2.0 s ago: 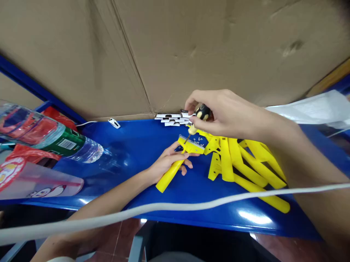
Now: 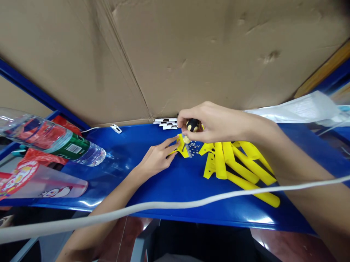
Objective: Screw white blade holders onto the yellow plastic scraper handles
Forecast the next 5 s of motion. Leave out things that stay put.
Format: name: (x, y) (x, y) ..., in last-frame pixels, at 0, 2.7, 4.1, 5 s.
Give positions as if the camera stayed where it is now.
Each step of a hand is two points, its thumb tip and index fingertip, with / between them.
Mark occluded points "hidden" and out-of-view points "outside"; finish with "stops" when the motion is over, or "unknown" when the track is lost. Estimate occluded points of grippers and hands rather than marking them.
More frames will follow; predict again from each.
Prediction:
black and yellow screwdriver: (190, 131) (254, 136) (311, 190) (308, 191)
yellow scraper with blade: (178, 148) (146, 137) hidden hidden
left hand: (175, 152)/(182, 146) (147, 126)/(144, 120) (152, 171)/(153, 163) (167, 180)/(169, 174)
right hand: (188, 134)/(183, 132) (239, 150)/(253, 133) (301, 192)/(291, 187) (300, 193)/(293, 184)

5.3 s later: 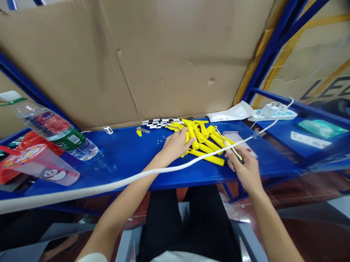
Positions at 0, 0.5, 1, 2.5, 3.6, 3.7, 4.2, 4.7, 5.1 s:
black and yellow screwdriver: (231, 148) (232, 146) (231, 147) (169, 124) (158, 108) (168, 104) (186, 111) (173, 128) (174, 126)
yellow scraper handle: (192, 135) (196, 131) (186, 113) (130, 122) (129, 122) (133, 123) (153, 142) (158, 151) (158, 153)
thin metal scraper blade: (145, 130) (145, 130) (145, 130) (145, 130) (150, 118) (157, 113) (170, 118) (166, 125) (163, 131)
left hand: (196, 139)/(191, 134) (197, 135)/(193, 121) (187, 108)/(184, 104) (132, 118)/(124, 113) (125, 115)/(128, 112) (131, 116)/(135, 113) (159, 127)/(161, 130) (168, 136)/(171, 135) (168, 136)/(170, 136)
right hand: (226, 149)/(226, 149) (230, 147)/(227, 148) (228, 148)/(226, 152) (168, 126)/(171, 124) (152, 119)/(154, 118) (158, 115)/(164, 114) (171, 120)/(182, 119) (166, 130)/(172, 132) (165, 133)/(168, 130)

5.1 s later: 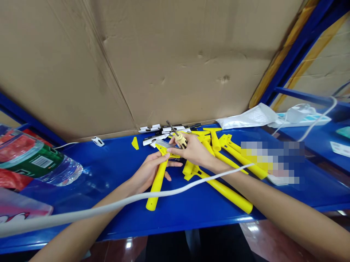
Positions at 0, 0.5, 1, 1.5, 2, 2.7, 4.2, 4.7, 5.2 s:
black and yellow screwdriver: (179, 139) (181, 138) (182, 136) (188, 129) (186, 130) (180, 139) (186, 131) (183, 132) (178, 137)
yellow scraper handle: (159, 178) (156, 179) (153, 178) (157, 164) (158, 170) (164, 184) (183, 167) (185, 165) (183, 161)
thin metal scraper blade: (166, 146) (165, 146) (163, 148) (167, 138) (166, 141) (161, 153) hidden hidden hidden
small yellow clamp plate: (135, 143) (135, 143) (135, 143) (136, 141) (134, 143) (160, 140) (164, 149) (164, 148) (162, 146)
left hand: (173, 154)/(176, 153) (170, 148)/(176, 153) (168, 146)/(174, 155) (149, 138)/(147, 140) (135, 148)/(140, 144) (154, 141)/(152, 135) (163, 153)/(166, 139) (164, 157)/(166, 142) (163, 157)/(164, 138)
right hand: (168, 149)/(171, 144) (164, 154)/(175, 150) (168, 152)/(171, 152) (171, 144)/(180, 141) (170, 146)/(180, 141) (167, 156)/(176, 152) (168, 142)/(179, 138) (167, 140)/(175, 142) (164, 153)/(165, 148)

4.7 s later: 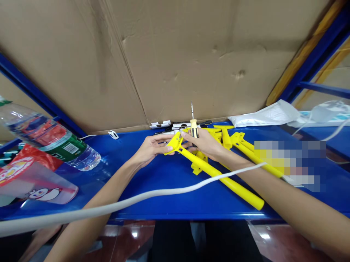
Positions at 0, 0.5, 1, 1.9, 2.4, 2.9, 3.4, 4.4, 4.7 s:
black and yellow screwdriver: (194, 127) (189, 131) (191, 130) (192, 132) (190, 134) (194, 133) (201, 125) (197, 137) (195, 139)
yellow scraper handle: (194, 159) (193, 155) (194, 154) (191, 156) (191, 157) (190, 155) (193, 147) (198, 161) (196, 164)
small yellow clamp plate: (174, 143) (172, 140) (174, 138) (173, 137) (173, 138) (176, 135) (180, 126) (180, 141) (178, 144)
left hand: (174, 150)/(176, 136) (173, 150)/(175, 133) (175, 145)/(178, 133) (175, 147)/(175, 131) (172, 145)/(176, 131) (167, 137)/(171, 132) (162, 131)/(166, 132) (172, 150)/(170, 151) (170, 138)/(167, 140)
right hand: (177, 134)/(185, 137) (174, 146)/(176, 142) (174, 142)/(178, 142) (173, 142)/(181, 144) (173, 142)/(179, 147) (175, 139)/(179, 146) (182, 129)/(183, 138) (182, 143)/(182, 148) (179, 147)/(180, 151)

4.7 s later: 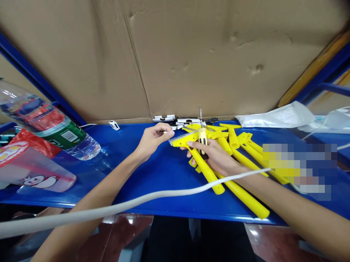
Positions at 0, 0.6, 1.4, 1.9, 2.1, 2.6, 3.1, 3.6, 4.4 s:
black and yellow screwdriver: (202, 135) (201, 137) (220, 128) (211, 132) (202, 137) (193, 144) (194, 144) (200, 140) (200, 140)
yellow scraper handle: (202, 162) (202, 163) (205, 152) (204, 157) (205, 164) (204, 172) (204, 170) (201, 166) (202, 167)
thin metal scraper blade: (179, 136) (180, 140) (184, 133) (187, 129) (179, 140) (174, 148) (169, 157) (176, 149) (187, 138)
small yellow clamp plate: (184, 140) (185, 142) (198, 127) (191, 134) (183, 145) (177, 158) (178, 155) (182, 147) (182, 147)
left hand: (176, 133)/(172, 135) (185, 146)/(180, 142) (176, 145)/(176, 145) (176, 142)/(174, 143) (176, 134)/(172, 135) (188, 151)/(184, 152) (188, 148)/(185, 139) (189, 142)/(180, 145) (188, 142)/(181, 145)
right hand: (185, 143)/(185, 148) (183, 148)/(184, 149) (197, 130)/(195, 133) (190, 136)/(190, 141) (182, 149)/(185, 151) (177, 164)/(182, 163) (177, 162)/(185, 164) (181, 153)/(185, 156) (180, 153)/(185, 157)

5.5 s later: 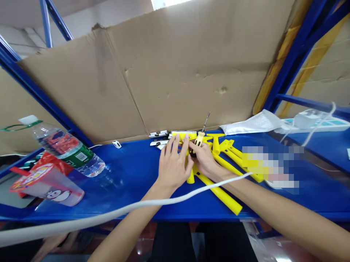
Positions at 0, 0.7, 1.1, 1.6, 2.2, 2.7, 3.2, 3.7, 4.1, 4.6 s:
black and yellow screwdriver: (200, 138) (198, 139) (195, 139) (194, 133) (191, 139) (191, 140) (181, 156) (174, 157) (170, 143) (163, 134)
yellow scraper handle: (187, 156) (178, 147) (170, 144) (149, 148) (155, 157) (155, 157) (150, 151) (151, 150) (151, 151) (154, 157)
thin metal scraper blade: hidden (181, 130) (176, 130) (161, 128) (169, 137) (169, 137) (157, 131) (157, 131) (157, 132) hidden
small yellow clamp plate: (183, 136) (180, 135) (176, 134) (160, 133) (168, 141) (168, 142) (157, 135) (156, 135) (157, 135) (163, 141)
left hand: (188, 156)/(188, 137) (177, 154)/(183, 136) (175, 150)/(177, 136) (155, 150)/(155, 130) (162, 159)/(164, 140) (162, 159)/(163, 142) (157, 148)/(154, 134) (156, 148)/(154, 135) (156, 148)/(154, 136) (161, 153)/(162, 141)
right hand: (183, 140)/(188, 144) (185, 149)/(185, 144) (181, 148)/(177, 138) (183, 132)/(192, 135) (176, 144)/(178, 140) (178, 143)/(179, 142) (177, 157)/(180, 160) (173, 159)/(174, 163) (166, 147)/(169, 147) (157, 138)/(161, 139)

